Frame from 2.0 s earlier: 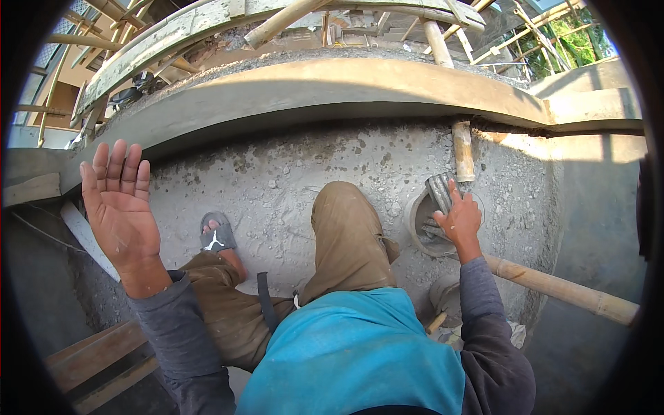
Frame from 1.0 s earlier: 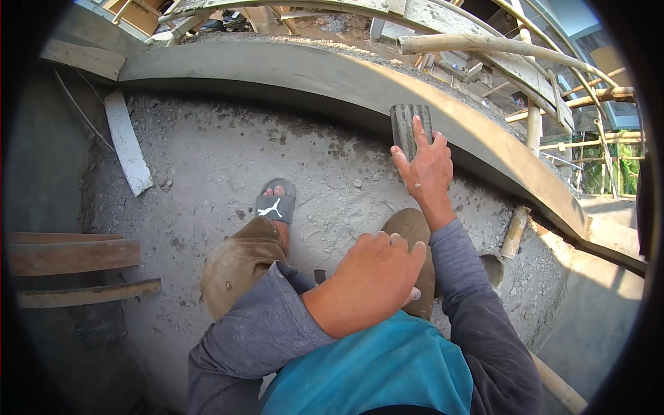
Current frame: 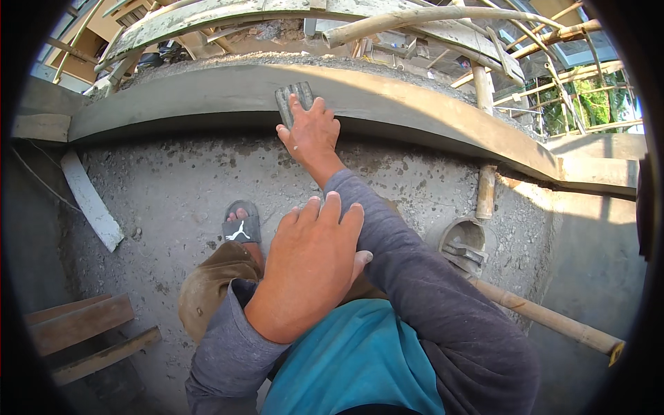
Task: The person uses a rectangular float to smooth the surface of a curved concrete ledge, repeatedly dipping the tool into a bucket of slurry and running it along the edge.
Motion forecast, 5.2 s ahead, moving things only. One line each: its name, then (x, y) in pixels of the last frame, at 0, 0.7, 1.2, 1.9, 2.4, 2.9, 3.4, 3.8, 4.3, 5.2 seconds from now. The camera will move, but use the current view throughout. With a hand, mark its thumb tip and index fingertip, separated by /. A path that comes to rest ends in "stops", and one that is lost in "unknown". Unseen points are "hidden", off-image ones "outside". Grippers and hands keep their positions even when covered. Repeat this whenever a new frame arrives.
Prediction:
gray rectangular ridged float: (297, 108) (363, 123) (397, 121) (420, 129) (386, 120) (381, 108) (331, 150) (369, 132) (319, 137) (407, 150)
left hand: (357, 261)/(359, 209) (350, 245)/(355, 192) (347, 229)/(349, 180) (327, 213)/(326, 167) (339, 241)/(344, 186) (334, 259)/(338, 196) (335, 263)/(343, 198) (318, 269)/(320, 206) (320, 270)/(323, 203) (309, 261)/(315, 199)
right hand: (287, 127)/(301, 95) (353, 136)/(373, 110) (387, 134)/(406, 112) (416, 143)/(432, 122) (370, 128)/(392, 107) (357, 108)/(382, 90) (323, 149)/(358, 140) (368, 121)/(384, 138) (318, 130)/(334, 140) (415, 144)/(417, 155)

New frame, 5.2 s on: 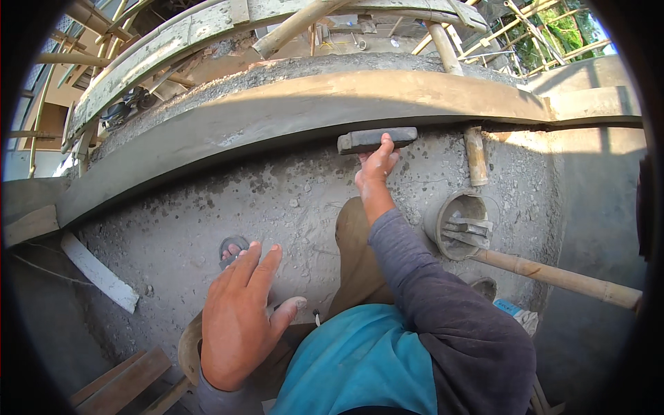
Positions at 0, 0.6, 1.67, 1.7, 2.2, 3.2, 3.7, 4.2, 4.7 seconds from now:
gray rectangular ridged float: (377, 140) (297, 161) (420, 118) (412, 119) (433, 118) (276, 118) (187, 250) outside outside
left hand: (287, 304)/(271, 248) (281, 268)/(268, 218) (275, 258)/(265, 211) (275, 257)/(265, 211) (274, 269)/(256, 222) (296, 301)/(276, 250) (162, 253)/(134, 238) (190, 371)/(184, 344) (127, 244)/(118, 209)
right hand: (382, 132)/(391, 141) (315, 145)/(328, 155) (421, 131)/(442, 106) (413, 132)/(431, 106) (419, 114)/(437, 97) (252, 115)/(273, 83) (203, 262)/(204, 233) outside/(484, 406) outside/(427, 412)

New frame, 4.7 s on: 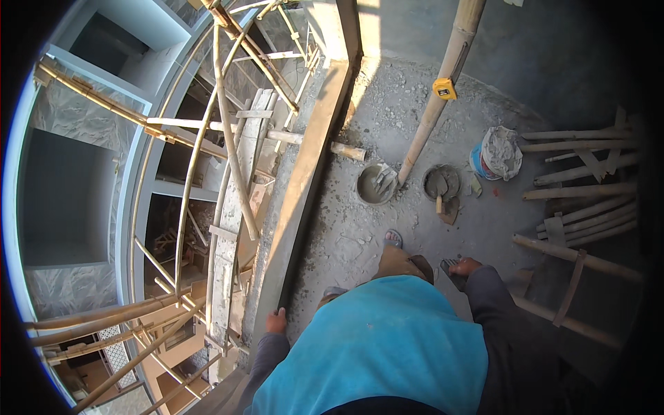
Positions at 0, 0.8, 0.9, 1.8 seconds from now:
gray rectangular ridged float: (454, 274) (470, 286) (464, 299) (424, 311)
left hand: (284, 306)/(276, 307) (305, 253)/(299, 250) (309, 252)/(302, 249) (274, 258)/(269, 258)
right hand: (449, 268)/(457, 264) (471, 278)/(481, 279) (466, 290)/(474, 294) (421, 303)/(434, 304)

